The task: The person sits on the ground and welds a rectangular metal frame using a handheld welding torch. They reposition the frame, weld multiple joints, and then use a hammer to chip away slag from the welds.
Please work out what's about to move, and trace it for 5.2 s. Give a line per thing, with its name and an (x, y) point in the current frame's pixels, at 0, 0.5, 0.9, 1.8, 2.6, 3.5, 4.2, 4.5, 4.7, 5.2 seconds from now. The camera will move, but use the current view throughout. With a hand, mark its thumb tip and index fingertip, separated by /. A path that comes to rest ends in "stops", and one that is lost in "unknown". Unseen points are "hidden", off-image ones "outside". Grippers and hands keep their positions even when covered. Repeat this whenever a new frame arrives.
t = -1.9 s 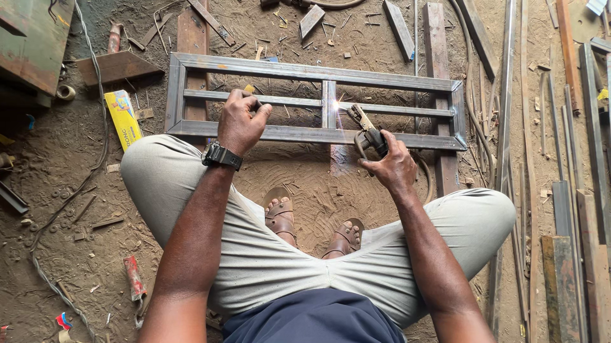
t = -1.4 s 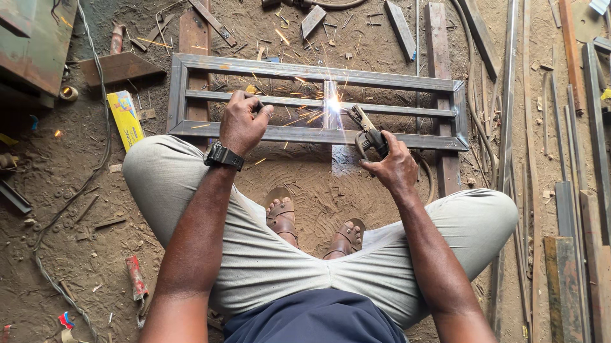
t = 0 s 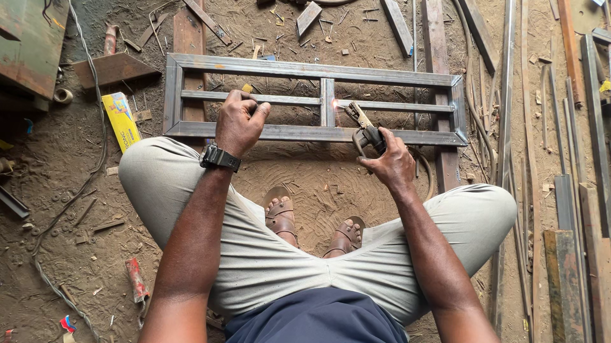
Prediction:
welding electrode holder with black handle: (368, 130) (368, 130) (370, 129) (371, 128) (369, 127) (369, 127) (380, 127) (368, 142) (364, 142) (363, 144)
right hand: (358, 162)/(381, 129) (357, 162)/(382, 128) (359, 158)/(384, 125) (359, 158)/(383, 126) (357, 159)/(380, 127) (359, 158)/(381, 126) (368, 163)/(394, 129) (360, 176)/(382, 142) (358, 175)/(377, 142) (359, 177)/(374, 144)

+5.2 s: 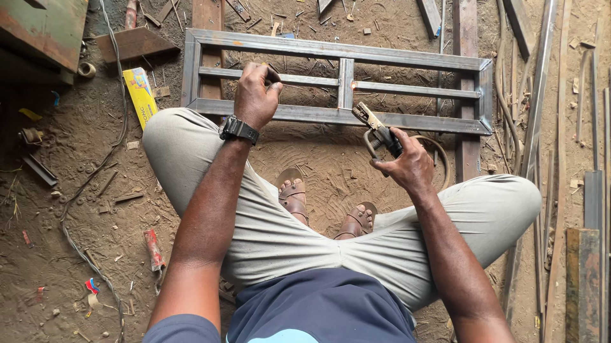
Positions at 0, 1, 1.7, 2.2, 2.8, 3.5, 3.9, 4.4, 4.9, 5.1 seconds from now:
welding electrode holder with black handle: (380, 130) (367, 141) (384, 130) stops
right hand: (374, 163)/(392, 130) (373, 168)/(380, 136) (375, 164)/(397, 130) stops

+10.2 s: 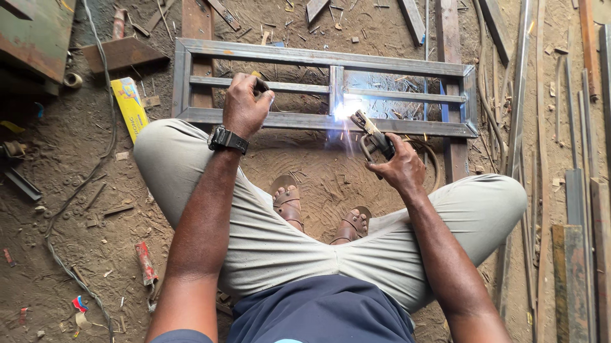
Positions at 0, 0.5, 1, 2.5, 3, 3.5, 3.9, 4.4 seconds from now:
welding electrode holder with black handle: (375, 136) (377, 132) (571, 102) (425, 252) stops
small dark piece with thin wire: (261, 86) (237, 76) (208, 70) hidden hidden hidden hidden hidden
thin flat metal strip: (489, 155) (489, 155) (489, 155) (489, 155) (489, 155) (489, 177) (482, 181) (419, 163)
left hand: (272, 93)/(264, 92) (250, 70)/(243, 79) (194, 63)/(201, 68) (286, 177)/(287, 168) (289, 189)/(289, 177) (329, 174)/(332, 165) (333, 181)/(341, 172) (335, 163)/(340, 147)
right hand: (369, 167)/(387, 137) (369, 161)/(394, 130) (510, 151)/(558, 138) (466, 182)/(477, 176) (477, 183)/(473, 179) (467, 189)/(472, 179) (465, 189)/(462, 186) (384, 166)/(380, 159)

